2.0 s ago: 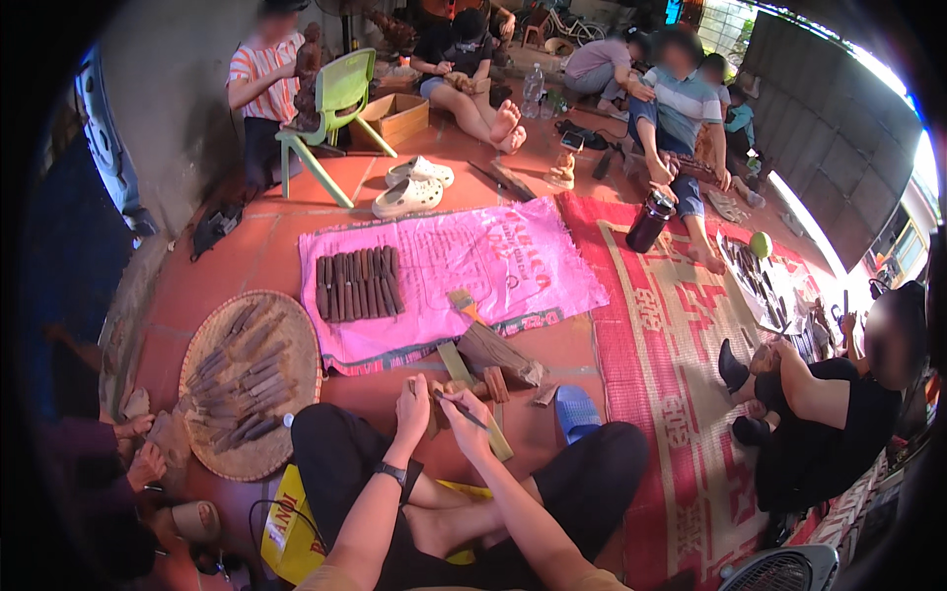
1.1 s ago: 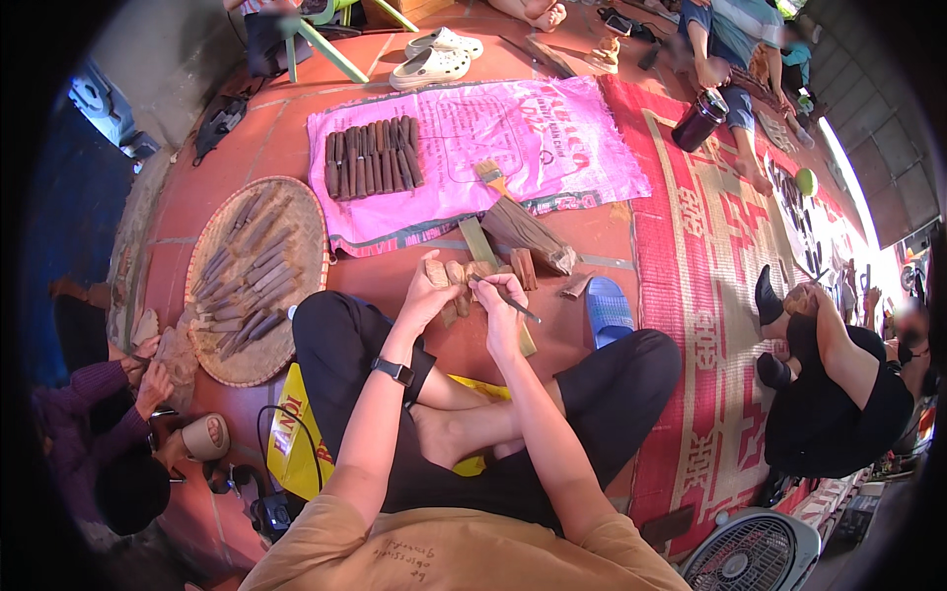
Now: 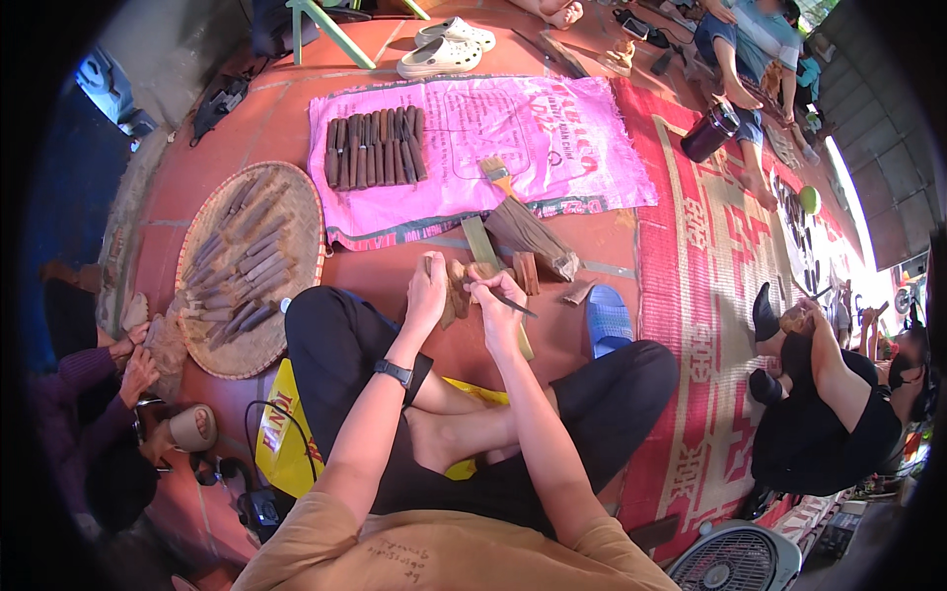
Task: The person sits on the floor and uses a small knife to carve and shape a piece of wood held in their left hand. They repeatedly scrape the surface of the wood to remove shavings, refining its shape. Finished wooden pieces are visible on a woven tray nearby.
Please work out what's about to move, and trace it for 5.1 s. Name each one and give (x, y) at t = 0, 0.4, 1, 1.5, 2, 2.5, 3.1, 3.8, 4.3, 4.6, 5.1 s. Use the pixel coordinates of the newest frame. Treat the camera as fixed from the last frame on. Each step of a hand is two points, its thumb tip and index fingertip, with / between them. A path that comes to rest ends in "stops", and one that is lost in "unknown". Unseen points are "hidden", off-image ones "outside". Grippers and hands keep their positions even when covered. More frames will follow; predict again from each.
small carved wooden piece: (454, 287) (451, 289) (452, 288) (445, 286) (438, 288) (435, 288) (439, 288) (440, 287) stops
small dark carving knife: (505, 300) (482, 304) (478, 307) (477, 307) (468, 301) (466, 300) (474, 303) (468, 303) (475, 303) stops
right hand: (473, 281)/(477, 285) (461, 283)/(467, 283) (463, 287)/(468, 287) (459, 286)/(465, 284) (452, 284)/(458, 280) (449, 284)/(457, 280) (456, 284)/(462, 283) stops

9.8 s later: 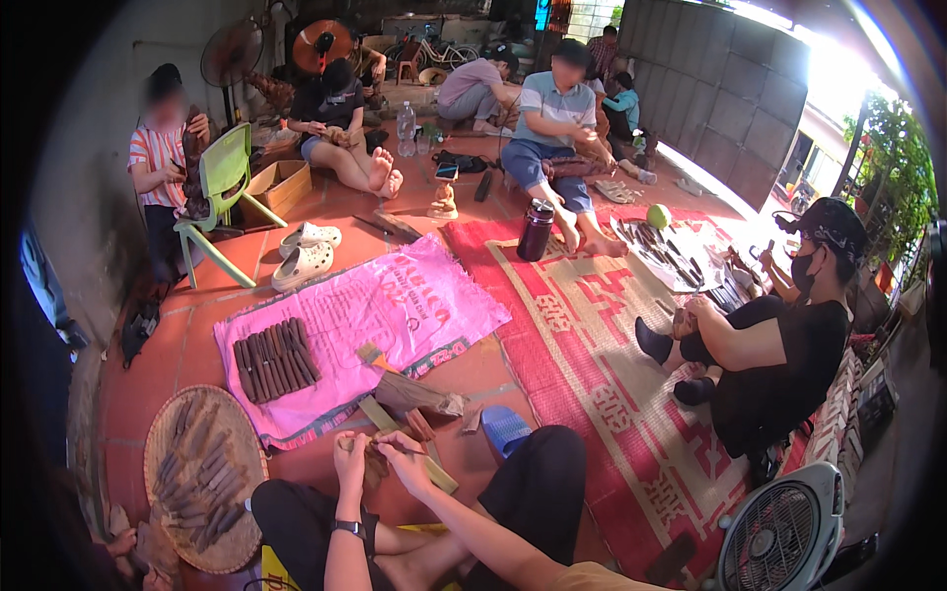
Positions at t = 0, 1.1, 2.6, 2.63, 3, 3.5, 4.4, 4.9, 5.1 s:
left hand: (362, 435)/(356, 435) (342, 434)/(355, 433) (343, 437)/(356, 442) stops

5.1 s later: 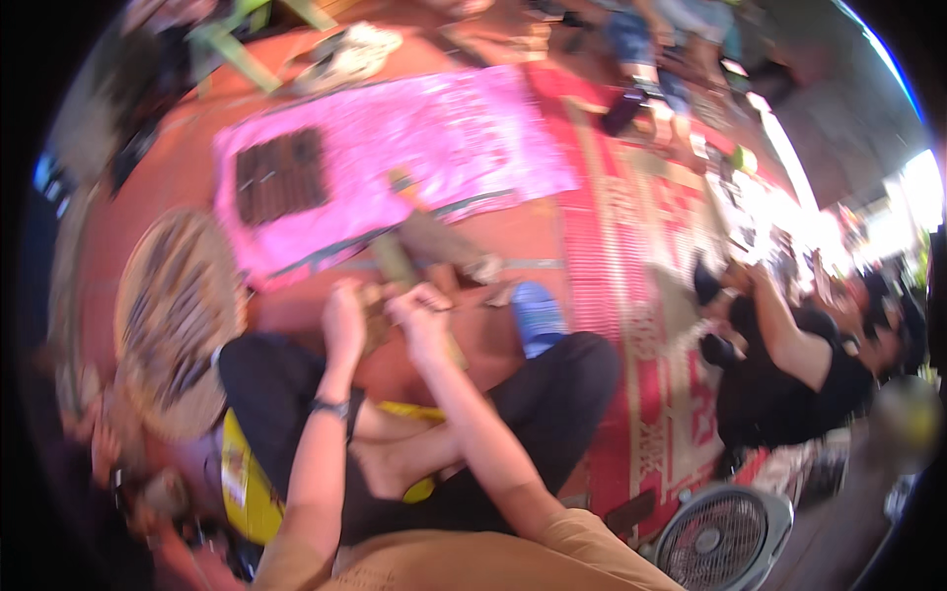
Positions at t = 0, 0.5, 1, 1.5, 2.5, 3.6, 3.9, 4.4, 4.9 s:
small dark carving knife: (422, 304) (409, 309) (402, 302) (407, 300) (411, 305) stops
left hand: (344, 290)/(354, 288) (326, 280)/(347, 289) (348, 284)/(348, 282) stops
right hand: (390, 301)/(398, 305) (377, 299)/(384, 303) (380, 295)/(380, 291) (378, 297)/(380, 295) (383, 298)/(389, 301) (381, 297)/(388, 303) stops

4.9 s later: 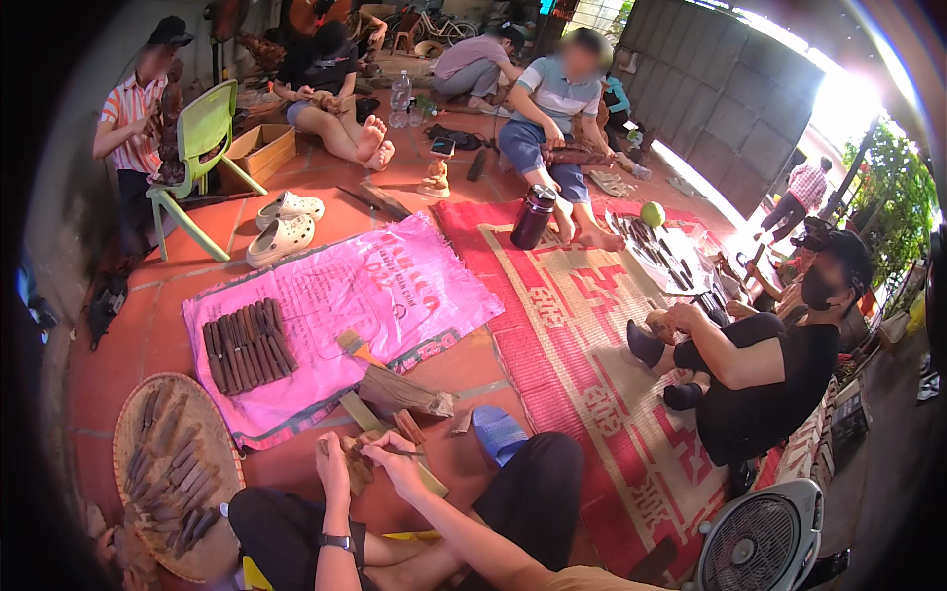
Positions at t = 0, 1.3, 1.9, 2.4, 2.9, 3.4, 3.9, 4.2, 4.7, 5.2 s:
small dark carving knife: (395, 451) (395, 461) (408, 454) (399, 458) (393, 471) (396, 474) (401, 469) (393, 467) (398, 473) (393, 480)

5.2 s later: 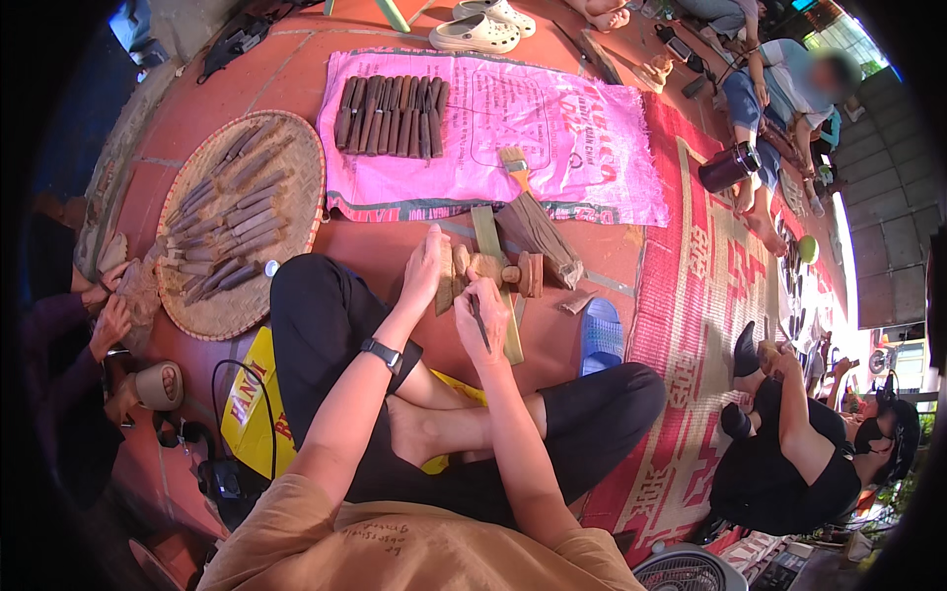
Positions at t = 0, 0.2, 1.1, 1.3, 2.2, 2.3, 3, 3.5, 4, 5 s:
small dark carving knife: (479, 319) (487, 316) (506, 297) (511, 297) (504, 302) (502, 301) (495, 299) (488, 298) (496, 295) (510, 296)
left hand: (430, 228)/(445, 243) (430, 228)/(445, 242) (451, 240)/(445, 245) stops
right hand: (467, 292)/(470, 288) (471, 289)/(475, 288) (481, 278)/(487, 281) (482, 279)/(490, 282) (474, 279)/(479, 284) (474, 277)/(479, 284) (472, 274)/(475, 280) (468, 275)/(472, 278) (477, 276)/(478, 276) (483, 279)/(489, 282)

